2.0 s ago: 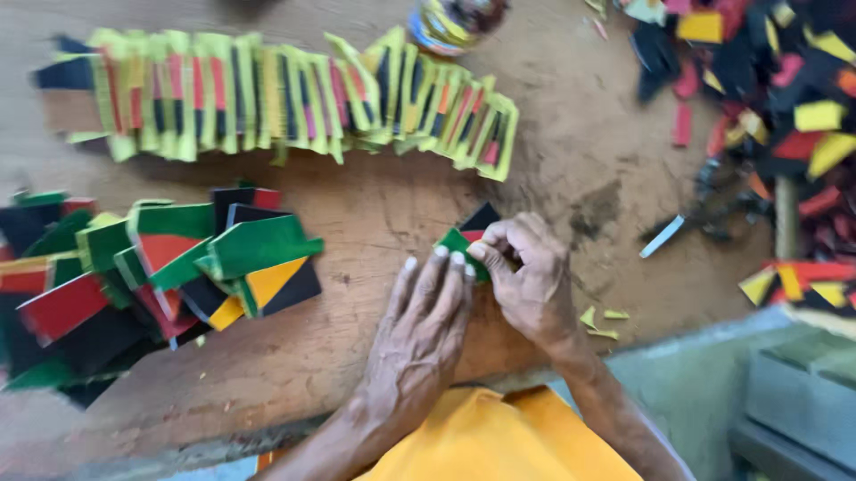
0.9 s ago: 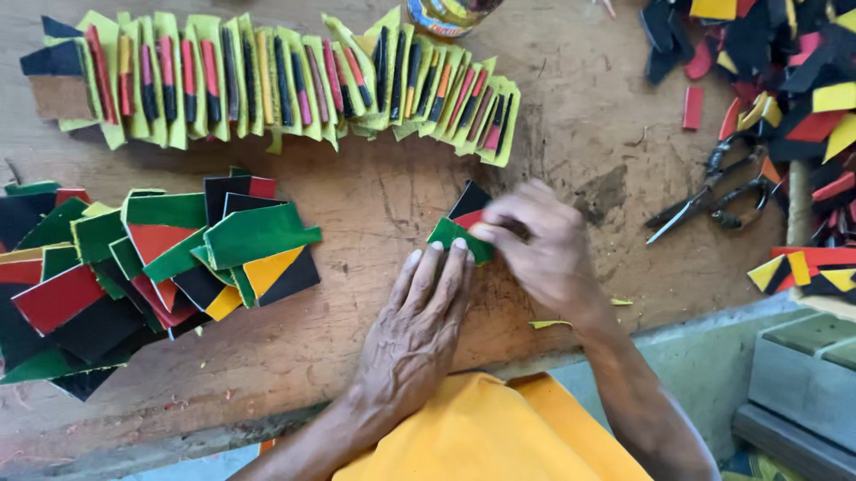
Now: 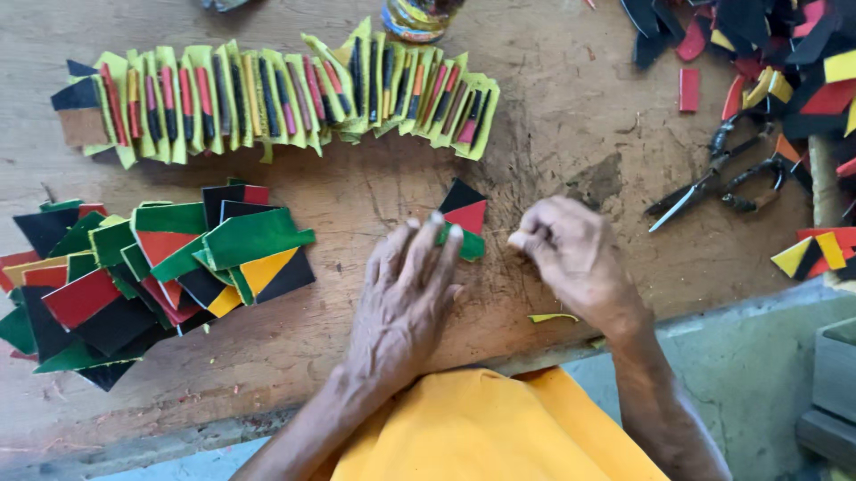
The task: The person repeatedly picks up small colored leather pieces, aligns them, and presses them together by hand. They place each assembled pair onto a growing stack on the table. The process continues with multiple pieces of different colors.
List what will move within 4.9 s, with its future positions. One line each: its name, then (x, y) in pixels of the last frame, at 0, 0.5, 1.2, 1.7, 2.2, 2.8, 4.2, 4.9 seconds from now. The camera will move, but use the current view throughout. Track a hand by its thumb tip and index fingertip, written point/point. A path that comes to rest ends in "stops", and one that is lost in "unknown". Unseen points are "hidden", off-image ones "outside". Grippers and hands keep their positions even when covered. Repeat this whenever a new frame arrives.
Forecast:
green, red and black leather patch: (463, 219) (470, 253) (464, 251) (444, 249) (467, 251) (451, 243) (422, 216) (255, 232)
small yellow rectangular piece: (505, 232) (519, 234) (486, 249) (441, 226) (532, 197) (530, 186) stops
left hand: (453, 292)/(451, 235) (451, 289)/(453, 259) (461, 296)/(465, 259) (458, 299)/(468, 264) (456, 277)/(445, 237) (452, 242)/(424, 203) (411, 253)/(410, 213) (423, 334)/(432, 279)
right hand: (514, 238)/(527, 235) (519, 235)/(539, 228) (475, 238)/(493, 231) (450, 225)/(464, 221) (516, 200)/(526, 176) (473, 210)/(481, 210) (446, 231)/(451, 215) (264, 278)/(254, 238)

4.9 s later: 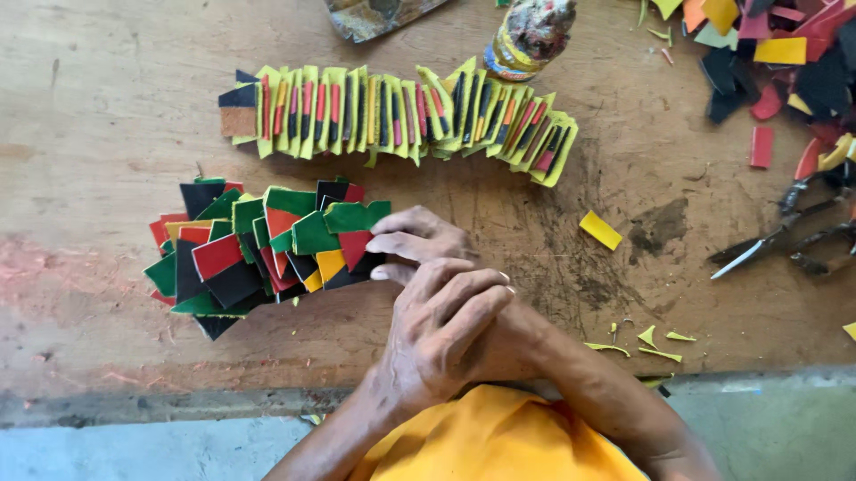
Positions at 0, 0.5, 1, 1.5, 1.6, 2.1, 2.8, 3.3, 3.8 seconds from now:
tapered red and black leather piece: hidden hidden (584, 155) (606, 140) (593, 140) (621, 176) (541, 230) (527, 186) (525, 197)
notched green leather piece: hidden hidden hidden (571, 129) (581, 136) (648, 178) (556, 236) (616, 244) (587, 220)
left hand: (490, 340)/(506, 288) (529, 205)/(558, 166) (558, 180)/(572, 136) (546, 169)/(559, 134) (548, 157)/(559, 134) (576, 204)/(587, 155) (544, 210)/(555, 162) (517, 173)/(523, 155) (534, 197)/(535, 172)
right hand: (361, 273)/(359, 239) (567, 161)/(589, 151) (573, 160)/(583, 138) (626, 161)/(630, 148) (618, 167)/(622, 152) (669, 193)/(686, 185) (568, 236)/(566, 196) (600, 242)/(618, 235) (596, 198)/(587, 182)

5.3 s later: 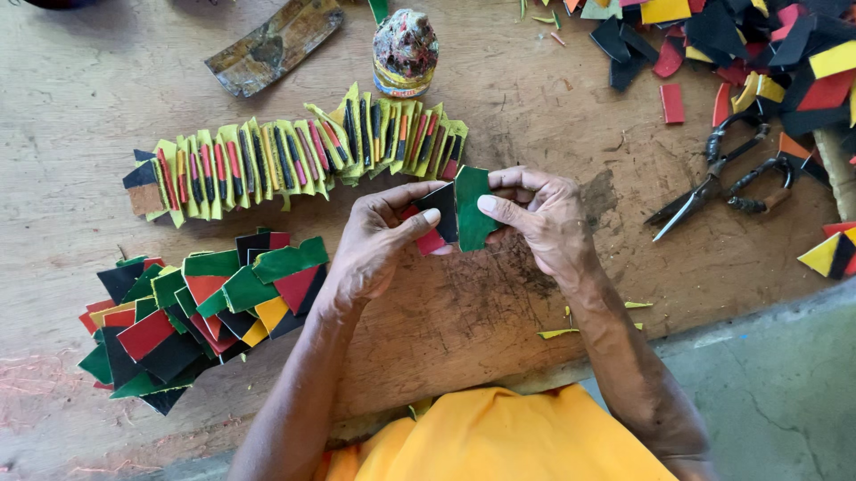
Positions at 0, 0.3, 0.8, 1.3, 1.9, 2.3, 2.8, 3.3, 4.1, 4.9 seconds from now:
left hand: (438, 216)/(447, 188) (439, 215)/(449, 189) (445, 223)/(448, 188) (447, 229)/(443, 181) (448, 236)/(436, 175) (449, 230)/(434, 172) (450, 226)/(444, 186) (442, 223)/(435, 183) (443, 220)/(442, 190) (445, 219)/(444, 190)
right hand: (475, 195)/(471, 171) (476, 194)/(474, 169) (479, 194)/(480, 170) (476, 225)/(481, 185) (469, 237)/(471, 202) (467, 234)/(469, 201) (471, 230)/(468, 193) (465, 227)/(467, 197) (471, 219)/(465, 195) (460, 218)/(460, 209)

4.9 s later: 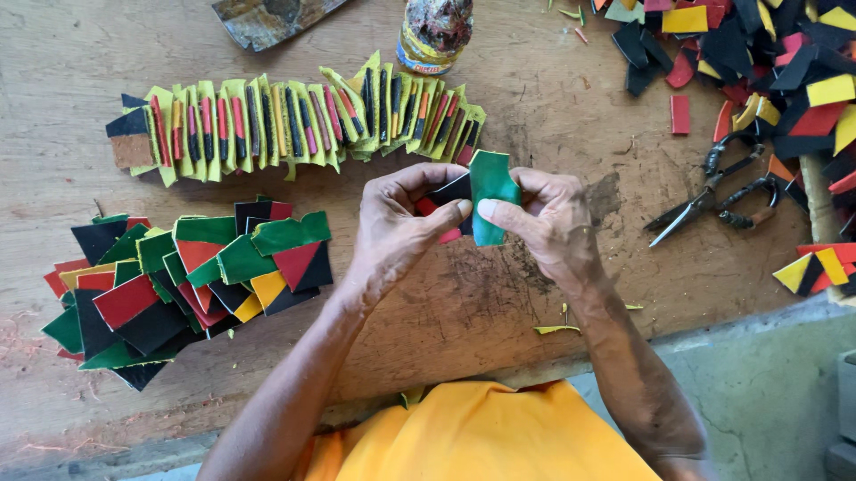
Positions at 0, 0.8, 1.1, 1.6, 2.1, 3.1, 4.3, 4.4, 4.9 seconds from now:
small yellow rectangular piece: hidden hidden hidden hidden hidden (548, 217) (489, 216) (491, 261) (518, 276)
tapered red and black leather piece: (447, 208) (450, 214) (449, 214) (450, 221) (452, 237) (460, 222) (474, 237) stops
notched green leather piece: (492, 195) (493, 197) (491, 197) (491, 201) (485, 208) (502, 216) (495, 229) (499, 223) (509, 233)
left hand: (470, 205)/(469, 174) (458, 194)/(462, 165) (461, 197)/(461, 165) (457, 191)/(455, 162) (459, 198)/(463, 170) (474, 217)/(473, 197) (468, 277)/(464, 243) (466, 276)/(462, 242) (462, 276)/(456, 241)
right hand: (486, 206)/(484, 196) (495, 184)/(494, 176) (490, 190)/(490, 181) (483, 189)/(485, 181) (474, 195)/(478, 193) (548, 190)/(558, 161) (483, 215)/(499, 217) (486, 244)/(499, 247) (524, 285)/(531, 276)

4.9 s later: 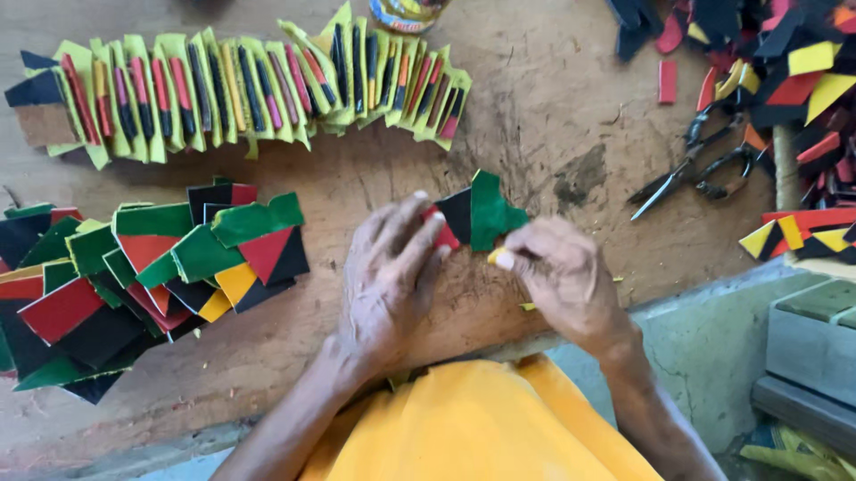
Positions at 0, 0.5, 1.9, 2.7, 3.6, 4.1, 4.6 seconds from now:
small yellow rectangular piece: (498, 255) (448, 231) (463, 234) (500, 125) stops
tapered red and black leather piece: (449, 219) (439, 232) (443, 230) (446, 219) (374, 245) (262, 199) (199, 210)
notched green leather piece: (492, 211) (479, 189) (478, 197) (485, 204) (400, 293) (294, 262) (241, 251)
stack of multicolored leather patches: (140, 285) (140, 285) (140, 285) (140, 285) (140, 285) (140, 285) (47, 324)
left hand: (441, 257)/(435, 221) (437, 255)/(429, 223) (437, 256)/(428, 204) (454, 239)/(458, 209) (416, 279)/(417, 244) (271, 290)/(273, 246) (240, 293)/(207, 221)
right hand: (505, 265)/(513, 256) (452, 231)/(464, 230) (474, 225)/(486, 232) (489, 220)/(520, 184) (426, 269)/(419, 246) (340, 266)/(338, 241) (292, 316)/(255, 289)

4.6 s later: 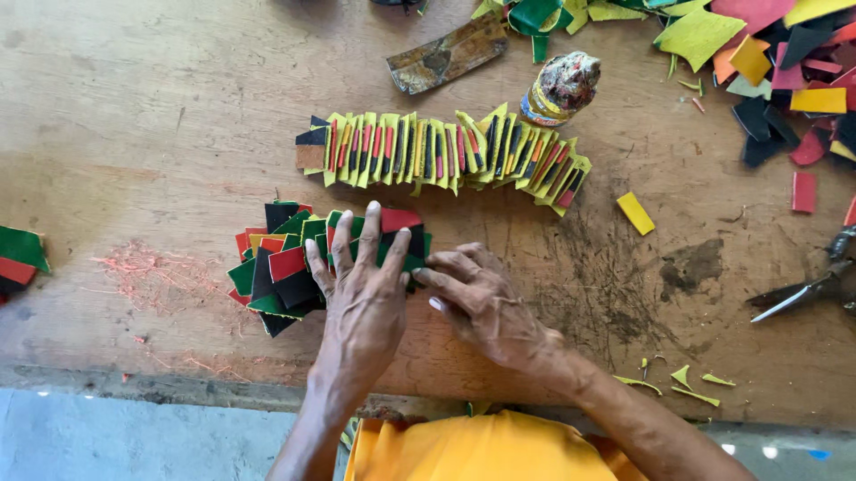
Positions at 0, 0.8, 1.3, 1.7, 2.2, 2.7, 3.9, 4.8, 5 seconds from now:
tapered red and black leather piece: (400, 227) (405, 236) (397, 232) (381, 231) (398, 245) stops
notched green leather piece: (416, 254) (398, 282) (389, 280) (398, 273) (398, 283) stops
squarish red and black leather piece: hidden hidden hidden hidden hidden (577, 191) (554, 220) (532, 226) (526, 225)
angular green leather piece: hidden hidden hidden hidden hidden hidden (551, 262) (584, 246) (571, 235)
stack of multicolored leather patches: (314, 265) (360, 262) (348, 254) (323, 256) (337, 264) stops
left hand: (408, 278)/(408, 224) (403, 280)/(307, 207) (383, 282)/(289, 200) (385, 274)/(389, 219) (529, 227)/(555, 181) (545, 206)/(580, 173) (549, 237)/(557, 203) (541, 223)/(549, 204) (536, 222)/(544, 213)
right hand: (434, 302)/(419, 272) (410, 300)/(403, 261) (399, 297)/(390, 257) (406, 296)/(389, 252) (577, 231)/(595, 202) (574, 200)/(599, 184) (584, 268)/(564, 241) (586, 251)/(591, 231) (575, 244)/(581, 222)

